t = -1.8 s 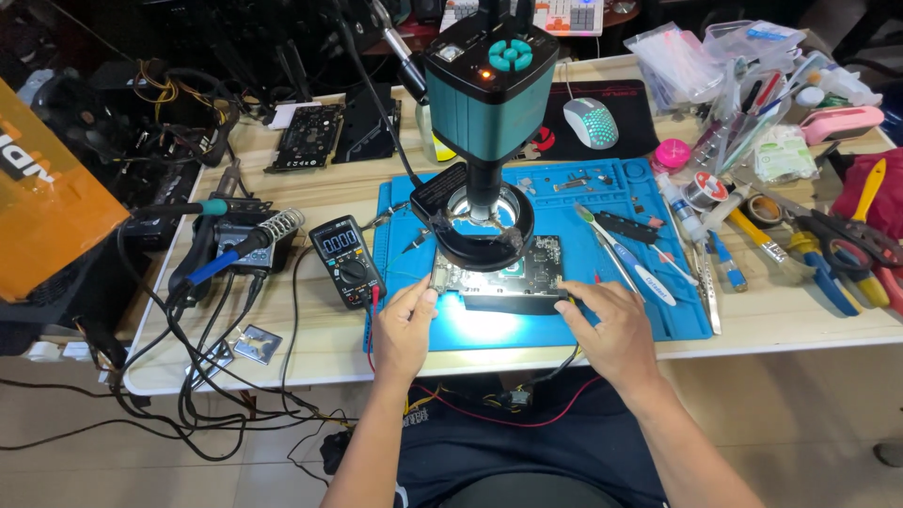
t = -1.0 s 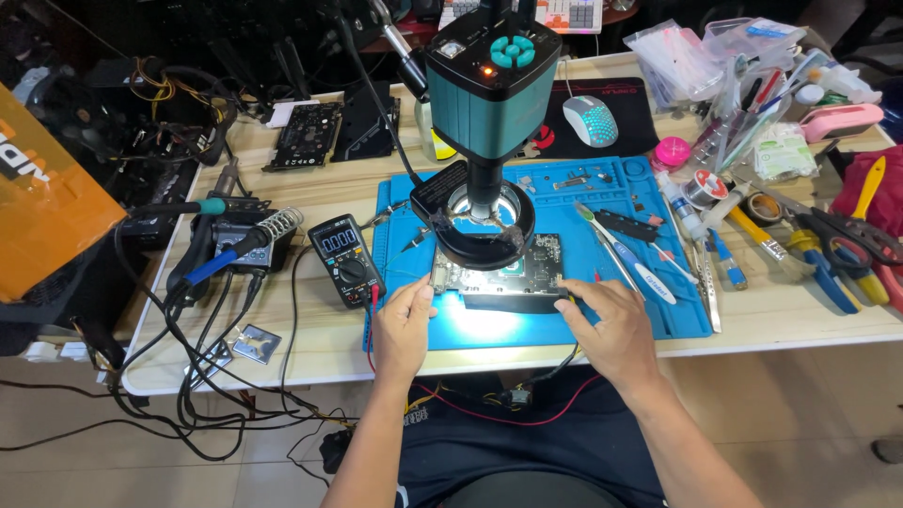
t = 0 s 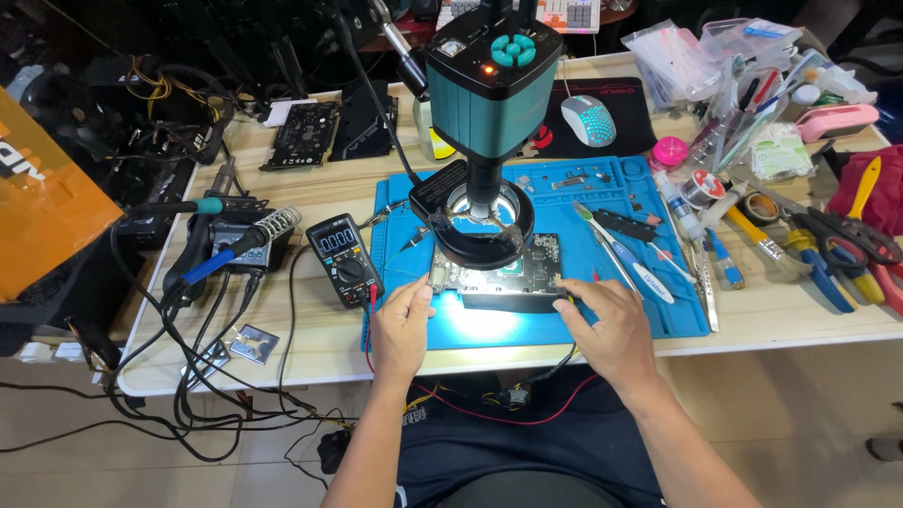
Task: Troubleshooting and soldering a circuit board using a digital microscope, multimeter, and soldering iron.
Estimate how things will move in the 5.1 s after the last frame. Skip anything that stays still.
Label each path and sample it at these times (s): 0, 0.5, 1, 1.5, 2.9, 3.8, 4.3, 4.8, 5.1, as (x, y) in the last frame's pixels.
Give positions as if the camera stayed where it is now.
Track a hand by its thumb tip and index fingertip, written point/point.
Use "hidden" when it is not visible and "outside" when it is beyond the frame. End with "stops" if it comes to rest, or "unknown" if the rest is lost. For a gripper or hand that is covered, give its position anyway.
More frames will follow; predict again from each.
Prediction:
black graphics card circuit board: (498, 270) (497, 271) (495, 272) (487, 276) (503, 315) (528, 289) (508, 287) (498, 291) (512, 285)
black PCIe riser board with red slot: (511, 302) (510, 301) (514, 303) (506, 313) (473, 347) (275, 327) (299, 282) (301, 289) (299, 295)
left hand: (425, 289)/(428, 275) (424, 289)/(428, 276) (428, 281)/(430, 278) (427, 277)/(432, 267) (472, 319)/(464, 289) (261, 311)/(268, 305) (293, 274)/(272, 260) (291, 289)/(284, 275) (296, 324)/(278, 300)
right hand: (558, 304)/(559, 286) (559, 305)/(560, 287) (557, 309)/(564, 290) (554, 255)/(560, 235) (528, 298)/(526, 257) (548, 279)/(557, 271) (531, 297)/(533, 260) (504, 341)/(521, 283) (513, 345)/(557, 277)

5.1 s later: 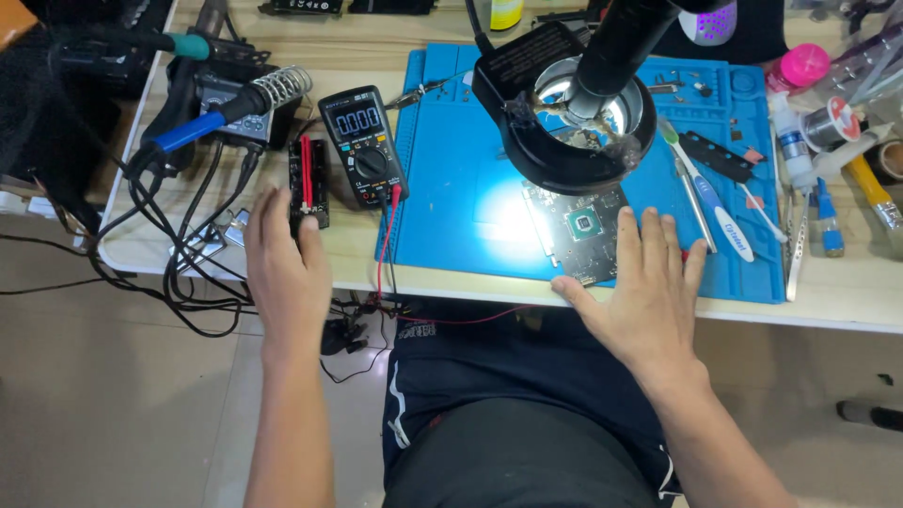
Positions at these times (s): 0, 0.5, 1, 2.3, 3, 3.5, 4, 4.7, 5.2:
black graphics card circuit board: (577, 214) (573, 223) (557, 214) (583, 203) (643, 155) (643, 155) (643, 155) (643, 155) (566, 171)
red multimeter probe: (684, 257) hidden hidden (662, 274) (627, 298) stops
left hand: (305, 221)/(284, 189) (481, 216)/(473, 167) (479, 215)/(480, 188) (478, 233)/(485, 191) (480, 260)/(474, 240) (411, 313)/(412, 292) unknown
right hand: (558, 283)/(629, 211) (584, 283)/(633, 206) (600, 275)/(587, 176) (654, 241)/(660, 227) (626, 252)/(645, 224) (628, 239)/(651, 207) (629, 246)/(639, 220) (616, 268)/(634, 209) (612, 268)/(634, 196)

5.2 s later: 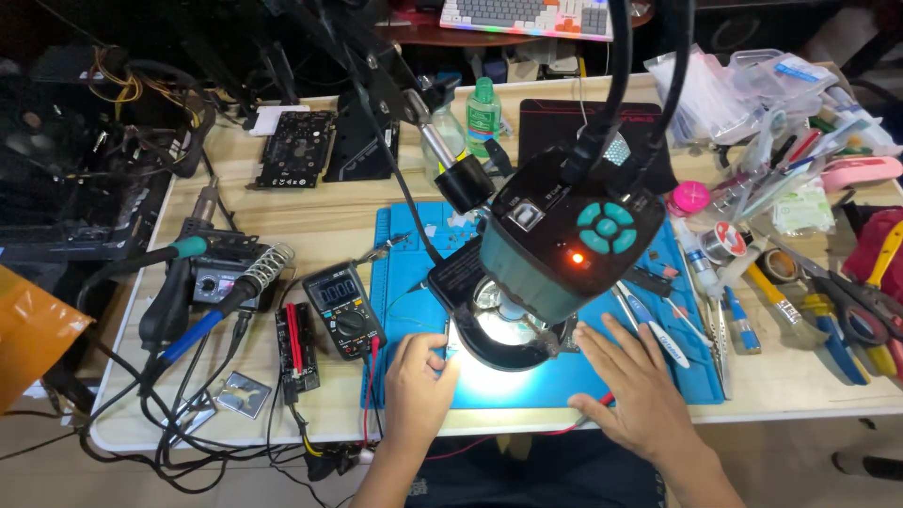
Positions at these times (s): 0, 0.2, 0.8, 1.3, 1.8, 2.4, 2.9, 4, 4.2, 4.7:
black graphics card circuit board: (514, 333) (513, 332) (508, 327) (503, 330) (501, 328) (499, 330) (498, 331) (494, 334) (494, 334) (511, 332)
right hand: (570, 398)/(577, 331) (565, 400)/(571, 332) (581, 333)/(592, 273) (528, 328)/(541, 320) (514, 318)/(526, 307) (510, 319)/(522, 309) (510, 320)/(521, 311) (504, 322)/(517, 304) (504, 322)/(517, 303) (613, 346)/(613, 295)

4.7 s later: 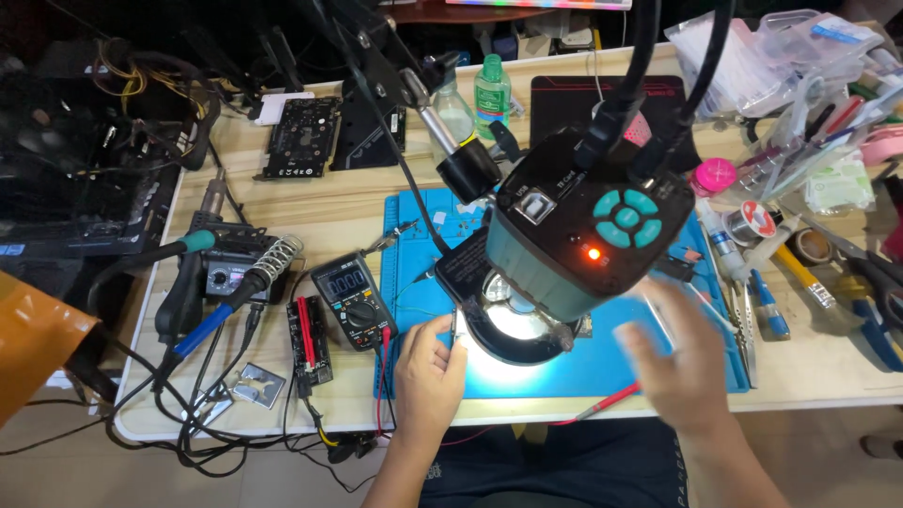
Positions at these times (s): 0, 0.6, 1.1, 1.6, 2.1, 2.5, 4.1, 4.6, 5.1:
right hand: (628, 333)/(628, 279) (573, 350)/(580, 311) (573, 350)/(579, 311) (574, 349)/(581, 310) (641, 376)/(649, 342) unknown

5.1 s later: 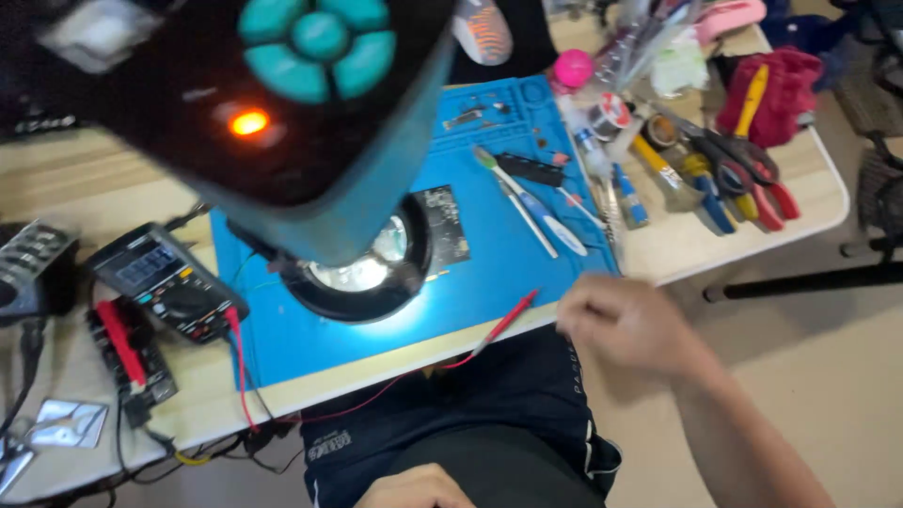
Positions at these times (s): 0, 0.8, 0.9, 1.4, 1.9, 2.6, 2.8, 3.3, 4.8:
white flux syringe: hidden (639, 165) (652, 177) (470, 322) (439, 340) (434, 341) (430, 340) stops
left hand: outside (466, 415)/(481, 401) (465, 406)/(479, 395) (455, 375)/(442, 310) (437, 374)/(423, 321) (433, 374)/(418, 320) (431, 372)/(409, 317) stops
right hand: (564, 315)/(564, 330) (634, 173)/(644, 152) (639, 189)/(644, 177) (519, 370)/(500, 318) (479, 370)/(458, 324) (469, 363)/(446, 320) (463, 361)/(440, 319) (459, 357)/(435, 321) (455, 360)/(433, 324)

